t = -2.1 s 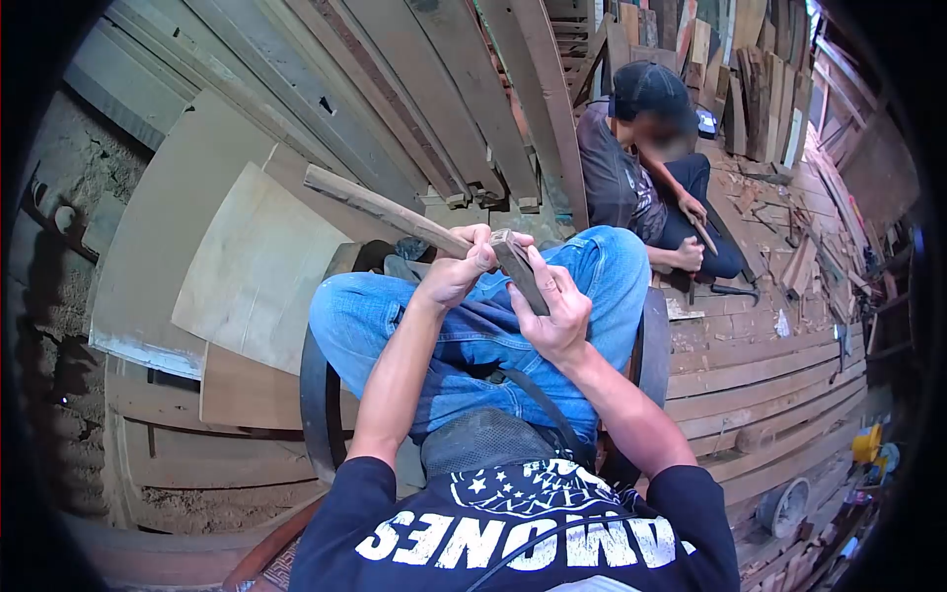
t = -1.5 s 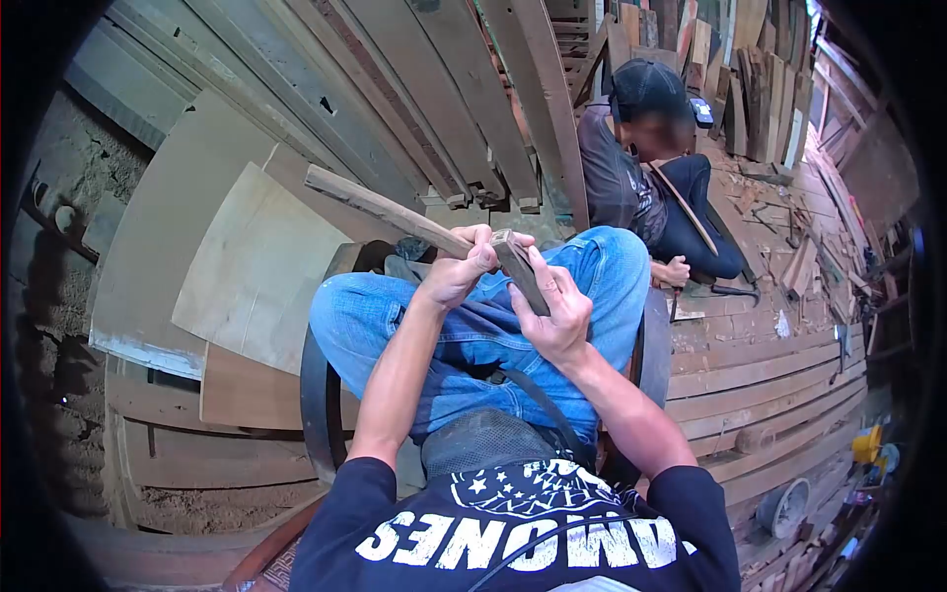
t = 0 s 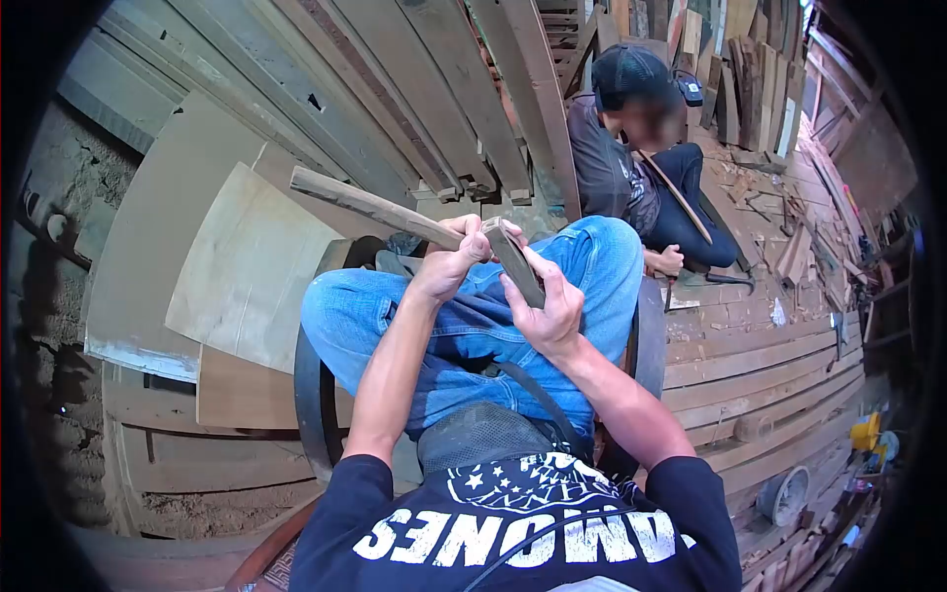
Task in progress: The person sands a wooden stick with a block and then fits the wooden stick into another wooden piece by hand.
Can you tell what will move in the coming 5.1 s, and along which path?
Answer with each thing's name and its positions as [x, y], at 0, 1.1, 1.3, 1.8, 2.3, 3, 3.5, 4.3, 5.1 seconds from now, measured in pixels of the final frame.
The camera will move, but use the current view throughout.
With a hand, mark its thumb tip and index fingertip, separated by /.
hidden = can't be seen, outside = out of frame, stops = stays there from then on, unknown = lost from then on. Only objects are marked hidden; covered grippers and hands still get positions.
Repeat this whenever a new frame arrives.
left hand: [484, 238]/[471, 250] [487, 237]/[469, 250] [497, 243]/[467, 251] [505, 259]/[466, 256] [504, 260]/[468, 261] [510, 266]/[472, 264] [502, 261]/[468, 261] [492, 263]/[486, 255] [501, 260]/[465, 265]
right hand: [507, 279]/[528, 248] [507, 277]/[524, 250] [508, 278]/[523, 250] [507, 281]/[530, 253] [499, 288]/[535, 241] [495, 291]/[526, 243] [501, 290]/[531, 243] [495, 295]/[526, 247] [504, 283]/[536, 237]

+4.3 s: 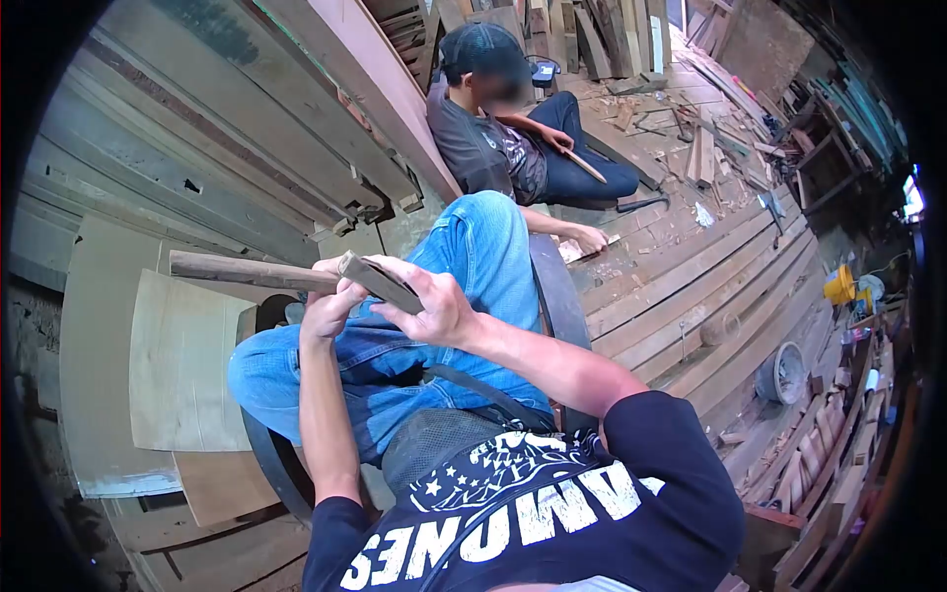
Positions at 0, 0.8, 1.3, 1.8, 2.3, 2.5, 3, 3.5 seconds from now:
long rounded wooden stick: [257, 274] [263, 276] [259, 268] [266, 266] [273, 251] [266, 269] [253, 280] [232, 290]
squared dark wooden piece: [389, 289] [392, 281] [390, 290] [397, 290] [407, 285] [406, 285] [402, 285] [376, 274]
left hand: [362, 283]/[357, 277] [369, 277]/[343, 293] [373, 281]/[341, 294] [378, 277]/[342, 292] [377, 262]/[344, 283] [376, 261]/[343, 281] [363, 257]/[335, 281] [316, 236]/[305, 269]
right hand: [376, 311]/[380, 256] [381, 297]/[388, 243] [374, 309]/[379, 252] [381, 298]/[382, 248] [383, 292]/[386, 245] [381, 292]/[384, 248] [380, 296]/[384, 249] [380, 302]/[382, 271]

